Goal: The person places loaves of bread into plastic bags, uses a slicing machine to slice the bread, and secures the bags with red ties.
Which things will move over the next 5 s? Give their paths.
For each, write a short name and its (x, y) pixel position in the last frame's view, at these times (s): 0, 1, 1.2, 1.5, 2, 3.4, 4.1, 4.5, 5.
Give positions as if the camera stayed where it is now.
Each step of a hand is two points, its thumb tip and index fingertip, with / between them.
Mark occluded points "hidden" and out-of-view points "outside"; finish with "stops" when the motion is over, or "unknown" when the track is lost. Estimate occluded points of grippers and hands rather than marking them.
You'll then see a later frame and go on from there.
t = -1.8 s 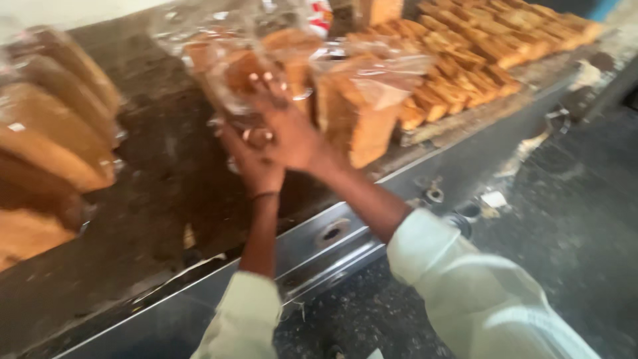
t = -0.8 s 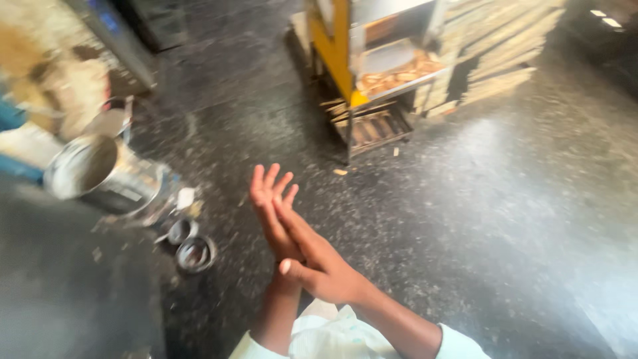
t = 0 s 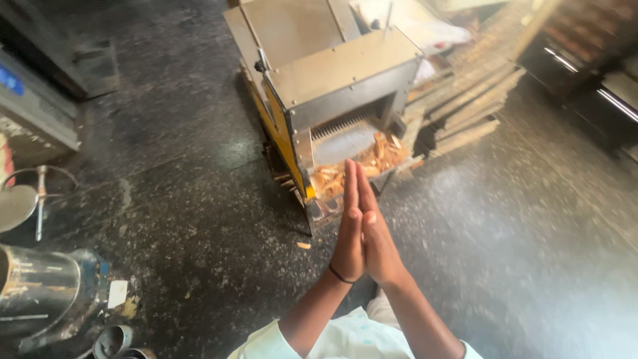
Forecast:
left hand: (353, 214)/(350, 164) (377, 102)/(374, 96) (366, 103)/(360, 98) (354, 126)/(339, 124) (358, 146)/(333, 147) (362, 153)/(333, 154) (382, 108)/(357, 106) (387, 114)/(369, 113) (380, 127)/(360, 130)
right hand: (372, 212)/(363, 168) (306, 51)/(303, 67) (305, 70)/(311, 85) (305, 73)/(310, 79) (295, 72)/(298, 74) (296, 78)/(298, 84) (298, 71)/(301, 79) (289, 64)/(291, 73) (293, 69)/(295, 84)

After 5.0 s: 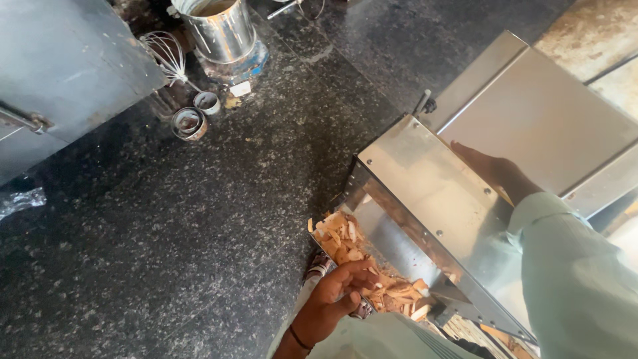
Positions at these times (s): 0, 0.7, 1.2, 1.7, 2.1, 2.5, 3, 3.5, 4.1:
left hand: (360, 294)/(369, 265) (343, 298)/(356, 262) (316, 309)/(335, 280) (378, 261)/(380, 235) (403, 219)/(400, 192) (396, 200)/(390, 194) (397, 215)/(393, 210) (391, 219)/(390, 200) (388, 222)/(387, 189)
right hand: (453, 144)/(445, 155) (459, 130)/(456, 136) (510, 236)/(490, 235) (435, 313)/(434, 300) (436, 260)/(453, 252) (424, 246)/(437, 242) (432, 247)/(436, 246) (432, 250)/(441, 247) (426, 253)/(446, 257)

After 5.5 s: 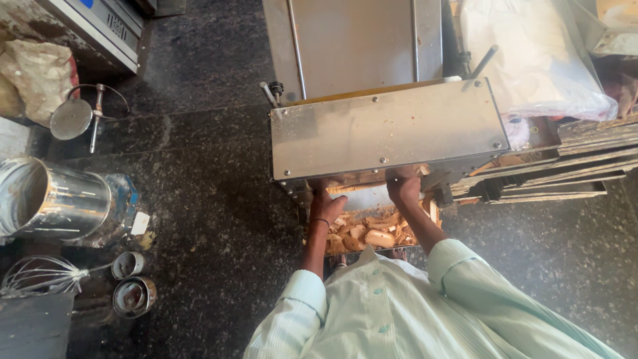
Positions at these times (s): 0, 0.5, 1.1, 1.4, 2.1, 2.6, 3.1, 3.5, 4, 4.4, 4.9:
sliced bread loaf: (357, 187) (358, 189) (358, 189) (358, 189) (361, 190) (360, 192) (359, 194) (360, 197) (362, 197) (360, 198) (372, 208)
left hand: (345, 196)/(326, 176) (346, 200)/(324, 176) (347, 202)/(321, 178) (347, 202)/(322, 177) (346, 193)/(339, 187) (345, 196)/(340, 182) (347, 202)/(331, 179) (345, 210)/(326, 182) (341, 217)/(320, 184) (338, 221)/(318, 185) (341, 229)/(335, 198)
right hand: (390, 171)/(393, 167) (392, 174)/(394, 174) (392, 177)/(396, 185) (394, 180)/(397, 184) (396, 172)/(396, 156) (396, 176)/(397, 173) (394, 175)/(395, 176) (388, 173)/(387, 177) (389, 183)/(389, 183) (383, 193)/(385, 191) (394, 201)/(398, 194)

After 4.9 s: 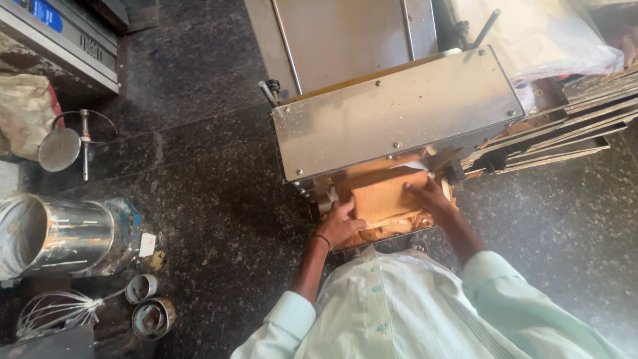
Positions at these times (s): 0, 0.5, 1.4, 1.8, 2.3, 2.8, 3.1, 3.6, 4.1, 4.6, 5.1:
sliced bread loaf: (385, 196) (442, 219) (363, 75) (356, 80) stops
clear plastic bag: hidden hidden hidden hidden hidden hidden (526, 6) outside outside outside outside
left hand: (364, 224)/(351, 194) (484, 229)/(496, 202) outside (470, 193)/(452, 160) (520, 223)/(505, 198) outside/(624, 146) outside (563, 71)/(556, 30) (615, 35)/(597, 54) (628, 80)/(611, 101) outside
right hand: (410, 187)/(410, 179) (492, 194)/(463, 186) (565, 65)/(557, 61) (567, 50)/(562, 48) (557, 42)/(554, 40) (538, 52)/(542, 49) (535, 45)/(540, 44) (567, 28)/(572, 26) outside outside outside

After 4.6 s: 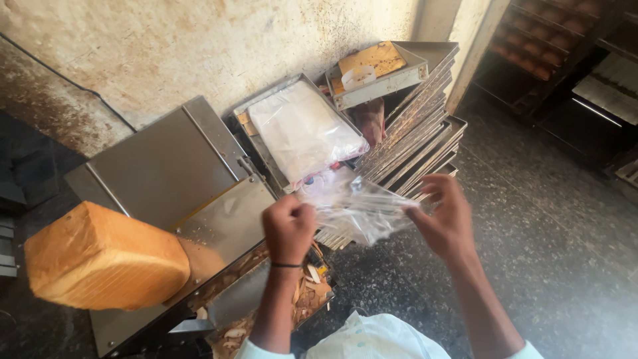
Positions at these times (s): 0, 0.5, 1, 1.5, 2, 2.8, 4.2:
sliced bread loaf: (105, 259) (105, 259) (105, 259) (105, 259) (105, 259) (106, 282) outside
clear plastic bag: (359, 209) (354, 300) outside outside (77, 198) (109, 274) outside
left hand: (299, 204)/(295, 221) outside outside outside/(6, 355) (85, 227)/(89, 228) (79, 282)/(98, 264) outside
right hand: (407, 213)/(419, 194) (344, 335)/(320, 235) outside (144, 341)/(145, 353) (121, 208)/(116, 205) (152, 314)/(160, 282) outside

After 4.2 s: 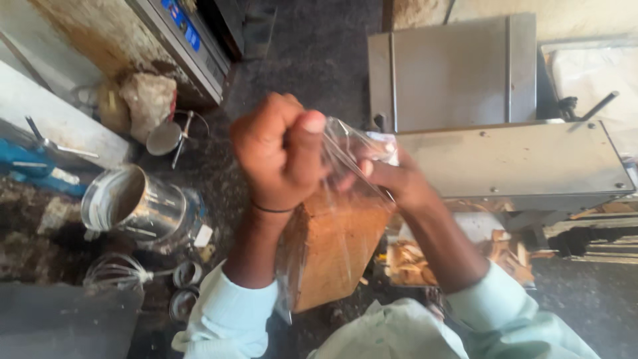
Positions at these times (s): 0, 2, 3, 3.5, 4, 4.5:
sliced bread loaf: (334, 244) outside (238, 28) outside outside hidden
clear plastic bag: (337, 219) outside (294, 42) (30, 352) outside hidden
left hand: (316, 110)/(299, 133) outside outside/(250, 20) outside unknown

